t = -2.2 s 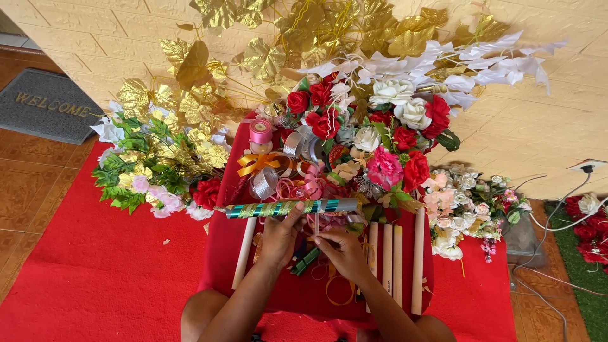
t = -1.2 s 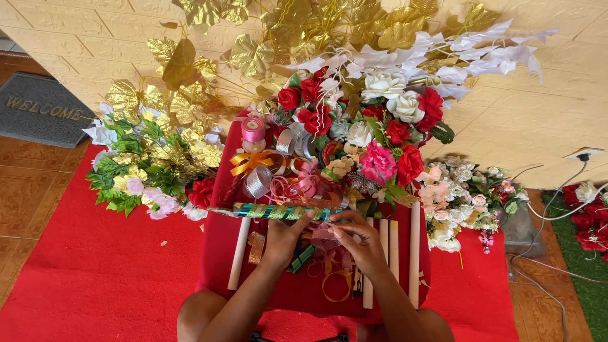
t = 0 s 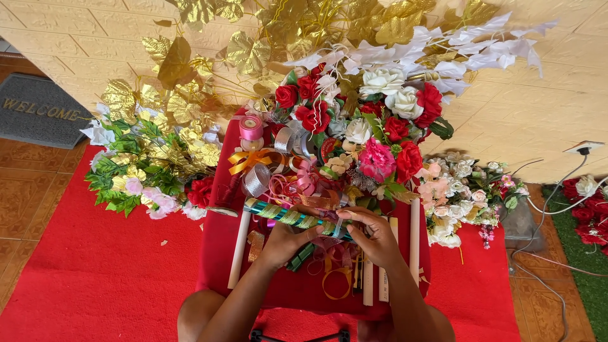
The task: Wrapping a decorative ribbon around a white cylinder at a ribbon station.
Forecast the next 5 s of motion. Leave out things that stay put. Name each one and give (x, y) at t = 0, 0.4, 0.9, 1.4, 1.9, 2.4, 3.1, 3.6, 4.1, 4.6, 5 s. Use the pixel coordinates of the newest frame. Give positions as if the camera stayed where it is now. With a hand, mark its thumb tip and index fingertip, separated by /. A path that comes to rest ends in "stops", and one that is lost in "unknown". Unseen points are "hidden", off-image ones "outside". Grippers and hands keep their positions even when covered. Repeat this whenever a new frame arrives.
tube wrapped in green and gold ribbon: (303, 220) (301, 222) (300, 223) (301, 219) (304, 216) (306, 214) (296, 216) (290, 211) (289, 210) stops
left hand: (323, 232)/(318, 216) (322, 234)/(318, 215) (319, 237)/(317, 216) (321, 238)/(318, 212) (322, 224)/(320, 217) (324, 228)/(320, 206) (322, 231)/(307, 200) (317, 233)/(299, 186) (316, 234)/(313, 209) (316, 231)/(312, 205) (316, 231)/(314, 203)
right hand: (349, 224)/(339, 212) (347, 226)/(339, 214) (346, 231)/(339, 217) (346, 230)/(340, 215) (340, 231)/(335, 212) (338, 236)/(333, 217) (328, 245)/(325, 224) (340, 239)/(328, 227) (334, 244)/(330, 223) (329, 242)/(328, 221) (328, 241)/(328, 220)

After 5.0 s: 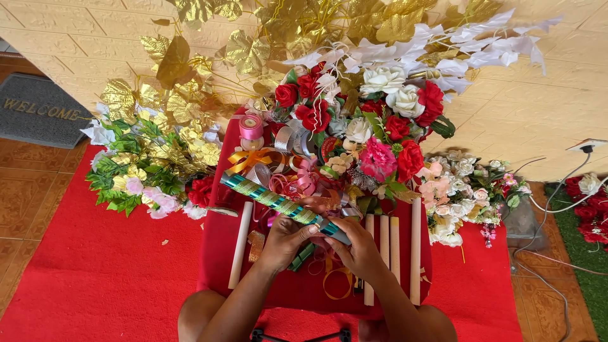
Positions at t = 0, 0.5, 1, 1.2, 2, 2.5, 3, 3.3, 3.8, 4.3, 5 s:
left hand: (316, 230)/(314, 202) (316, 231)/(313, 199) (316, 230)/(313, 199) (316, 230)/(313, 198) (313, 223)/(310, 207) (314, 223)/(310, 208) (313, 223)/(310, 211) (313, 222)/(311, 203) (303, 217)/(308, 202) (311, 222)/(305, 205) (308, 221)/(307, 207)

